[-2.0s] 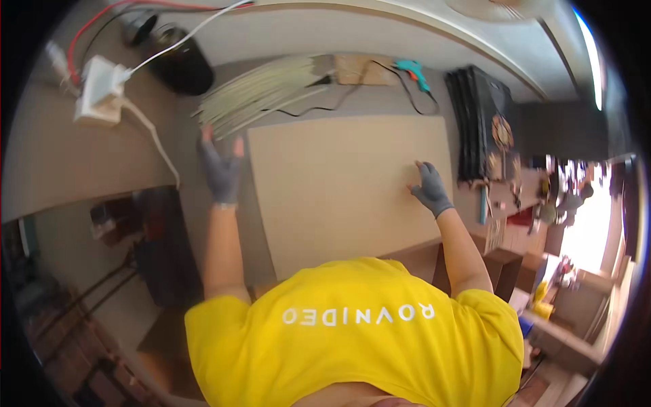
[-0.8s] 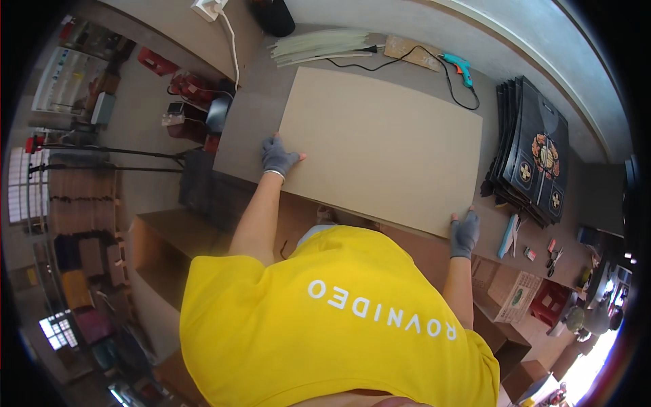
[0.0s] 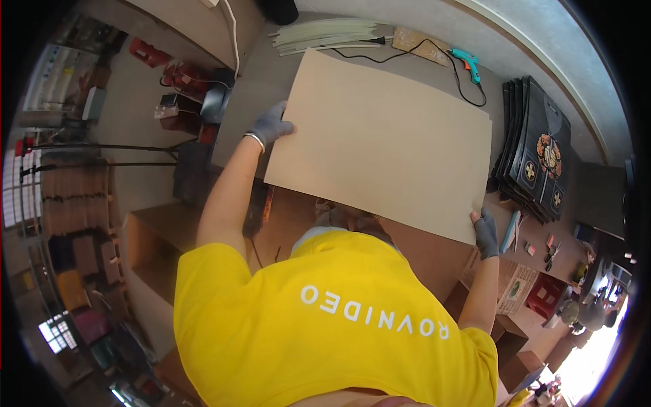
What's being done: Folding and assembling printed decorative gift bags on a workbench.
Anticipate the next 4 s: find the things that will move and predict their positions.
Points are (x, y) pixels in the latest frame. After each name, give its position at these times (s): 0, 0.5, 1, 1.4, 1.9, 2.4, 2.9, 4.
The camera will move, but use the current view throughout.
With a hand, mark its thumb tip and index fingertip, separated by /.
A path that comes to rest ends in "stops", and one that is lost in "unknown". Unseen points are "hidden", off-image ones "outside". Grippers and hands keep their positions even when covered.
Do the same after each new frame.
black printed paper sheet with tan backing: (387, 146) (405, 152) (398, 153) (398, 157) (397, 153) (397, 152) (393, 145) (397, 141)
left hand: (298, 124)/(295, 107) (373, 152)/(367, 118) (352, 170)/(369, 117) unknown
right hand: (472, 212)/(470, 204) (482, 204)/(477, 196) (474, 202)/(472, 195) (475, 203)/(475, 197) (474, 200)/(476, 195) (471, 203)/(475, 195) (454, 196)/(458, 190) (443, 147)/(455, 126)

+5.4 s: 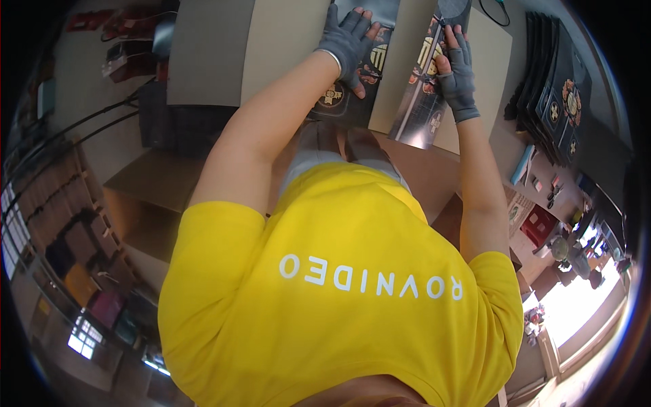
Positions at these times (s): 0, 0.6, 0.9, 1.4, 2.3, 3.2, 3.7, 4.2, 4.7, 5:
black printed paper sheet with tan backing: (392, 63) (389, 62) (389, 60) (387, 53) (387, 53) (387, 52) (387, 51) (387, 47) (384, 46) (390, 54)
right hand: (432, 55)/(448, 28) (388, 70)/(396, 35) (387, 71)/(396, 35) (386, 73)/(394, 35) (384, 71)/(396, 35) (401, 47)/(428, 19) (394, 45)/(422, 20) outside (393, 182)/(397, 153) (397, 115)/(405, 92)

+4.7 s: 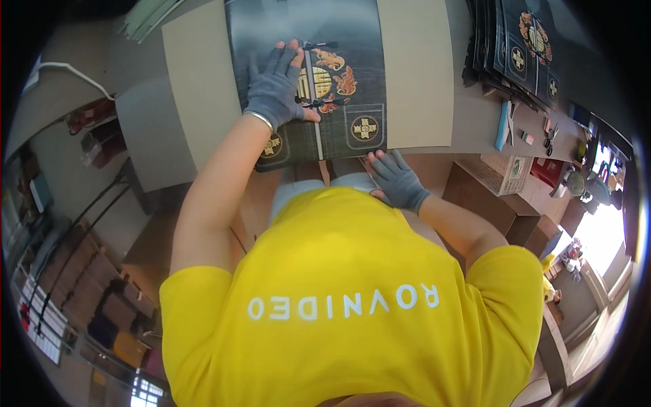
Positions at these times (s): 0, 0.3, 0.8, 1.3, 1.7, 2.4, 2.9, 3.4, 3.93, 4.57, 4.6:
black printed paper sheet with tan backing: (309, 63) (316, 70) (300, 75) (279, 84) (311, 76) (357, 62) (350, 65) stops
left hand: (316, 118)/(298, 47) (322, 111)/(307, 48) (277, 106)/(235, 71) (206, 109)/(208, 93) (198, 107)/(196, 94) (312, 86)/(294, 54) (320, 92)/(300, 52) (303, 85)/(304, 19) (303, 83)/(298, 18) (313, 90)/(297, 20) (313, 91)/(297, 20)
right hand: (370, 192)/(365, 163) (345, 132)/(343, 107) (335, 86)/(347, 54) (318, 129)/(329, 112) (388, 122)/(370, 78) (344, 68)/(348, 39) (325, 101)/(324, 60) stops

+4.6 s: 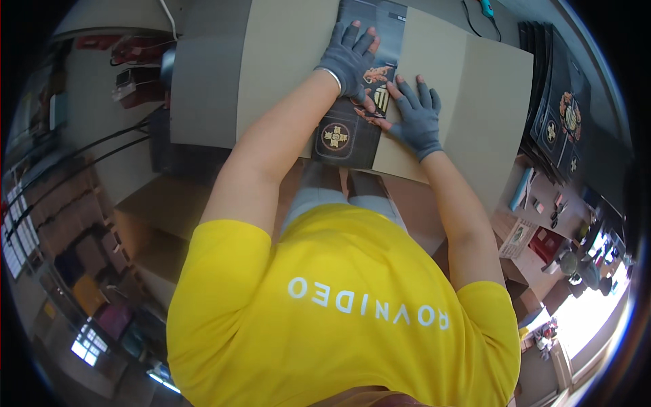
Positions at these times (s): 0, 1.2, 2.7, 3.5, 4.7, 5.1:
black printed paper sheet with tan backing: (407, 95) (394, 88) (396, 92) (397, 90) (395, 86) (400, 95)
right hand: (378, 120)/(390, 84) (380, 125)/(392, 77) (381, 128)/(396, 75) (382, 129)/(397, 76) (399, 50)/(401, 29) (404, 51)/(406, 30)

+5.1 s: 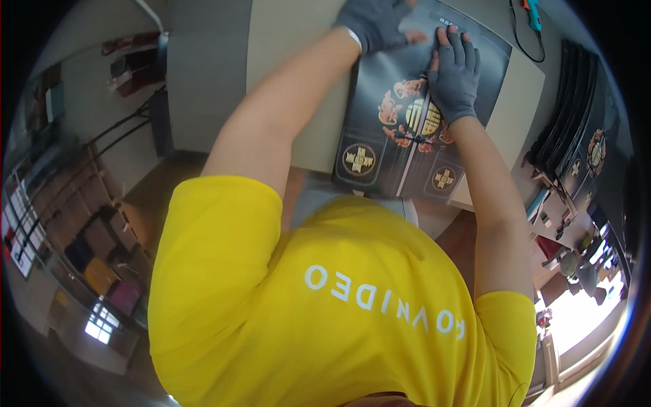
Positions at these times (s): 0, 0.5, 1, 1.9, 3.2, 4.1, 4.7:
black printed paper sheet with tan backing: (425, 102) (413, 92) (410, 107) (414, 106) (441, 110) (427, 111) (428, 109)
left hand: (419, 39)/outside (427, 186)/(416, 137) (436, 186)/(430, 137) (412, 158)/(410, 128) (353, 161)/(374, 89) (374, 182)/(384, 114) (387, 182)/(388, 130)
right hand: (434, 51)/(438, 28) (410, 20)/(417, 1) (320, 79)/(282, 48) (396, 119)/(391, 99) (514, 193)/(524, 177) (391, 123)/(402, 127) (393, 123)/(404, 127)

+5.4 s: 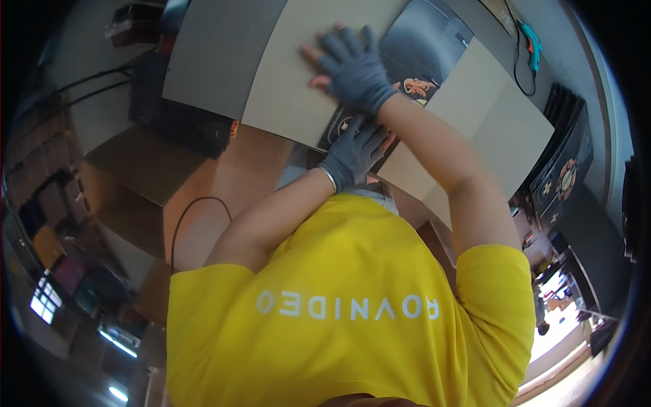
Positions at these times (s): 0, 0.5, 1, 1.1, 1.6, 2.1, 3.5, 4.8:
black printed paper sheet with tan backing: (437, 110) (434, 110) (439, 113) (442, 114) (438, 118) (418, 101) stops
left hand: (375, 184)/(387, 138) (382, 183)/(398, 133) (393, 157)/(402, 129) (389, 152)/(400, 127) (382, 123)/(406, 66) (380, 122)/(422, 67) (382, 132)/(427, 79) (398, 127)/(428, 84)
right hand: (314, 78)/(306, 46) outside (281, 175)/(248, 157) (274, 178)/(245, 153) (493, 201)/(511, 186) (400, 131)/(428, 105) (396, 135)/(422, 94) (399, 135)/(434, 97)

